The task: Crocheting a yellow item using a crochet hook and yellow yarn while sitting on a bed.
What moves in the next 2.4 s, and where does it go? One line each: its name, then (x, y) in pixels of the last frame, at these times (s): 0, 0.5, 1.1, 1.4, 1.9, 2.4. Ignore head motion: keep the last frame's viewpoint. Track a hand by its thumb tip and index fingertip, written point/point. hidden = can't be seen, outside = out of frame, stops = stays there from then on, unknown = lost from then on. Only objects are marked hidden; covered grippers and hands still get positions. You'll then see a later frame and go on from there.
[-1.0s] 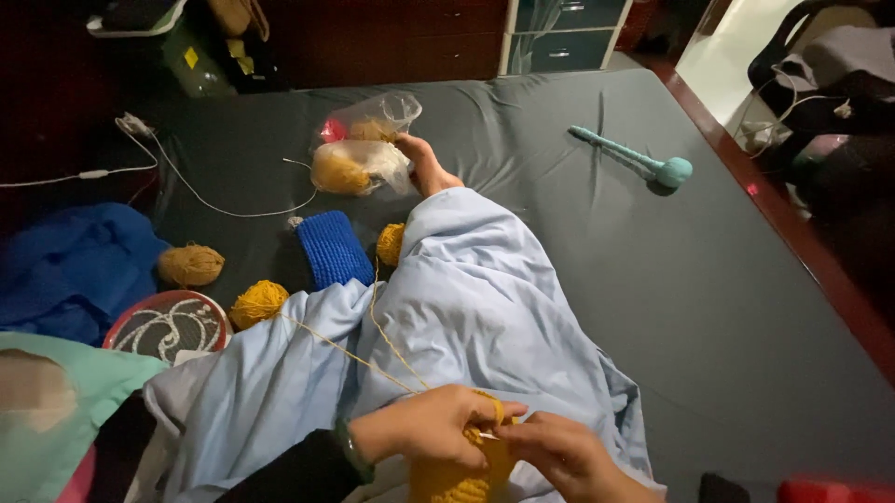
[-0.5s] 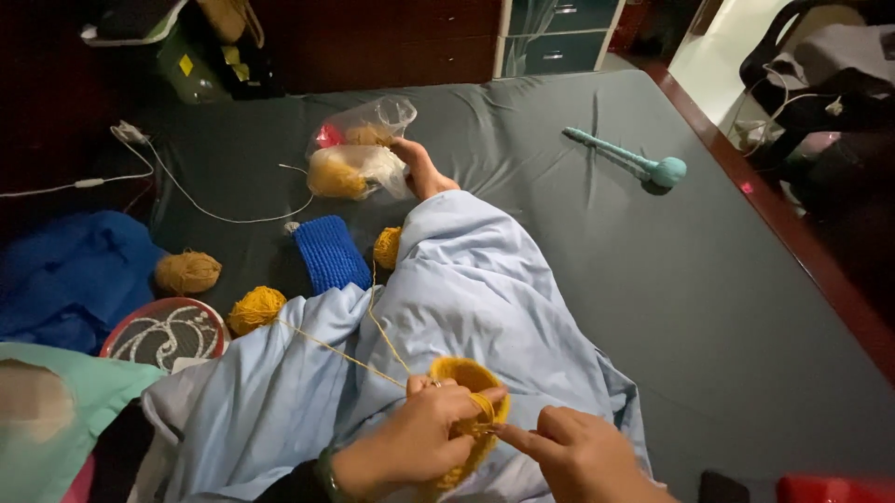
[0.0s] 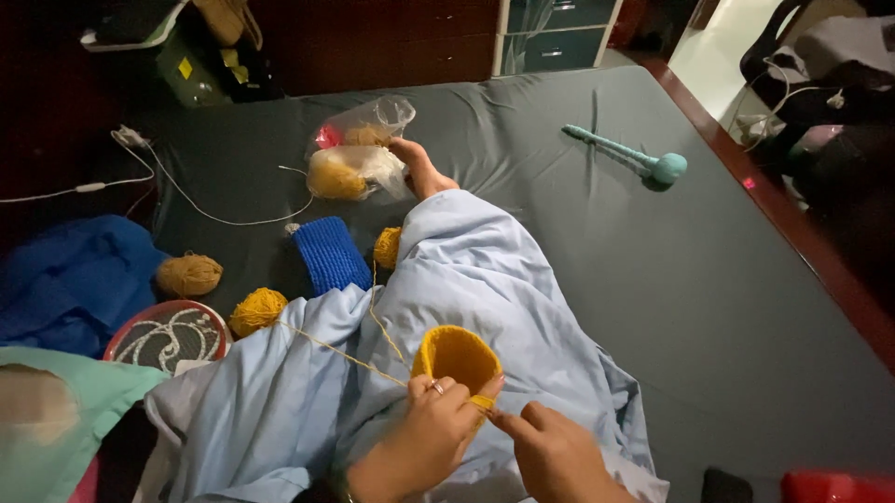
yellow crocheted piece: (456, 374) (469, 427) (471, 396) (467, 407) (449, 447) (431, 467)
metal crochet hook: (492, 414) (491, 420) (495, 427) (480, 419) (498, 420) (499, 438)
left hand: (480, 421)/(503, 379) (470, 423)/(454, 421) (476, 437)/(502, 389) (474, 433)/(485, 416) (454, 444)/(440, 426) (449, 459)/(458, 446)
right hand: (530, 437)/(496, 417) (504, 427)/(494, 416) (505, 433)/(483, 419) (501, 441)/(482, 421) (515, 427)/(510, 420) (524, 439)/(518, 437)

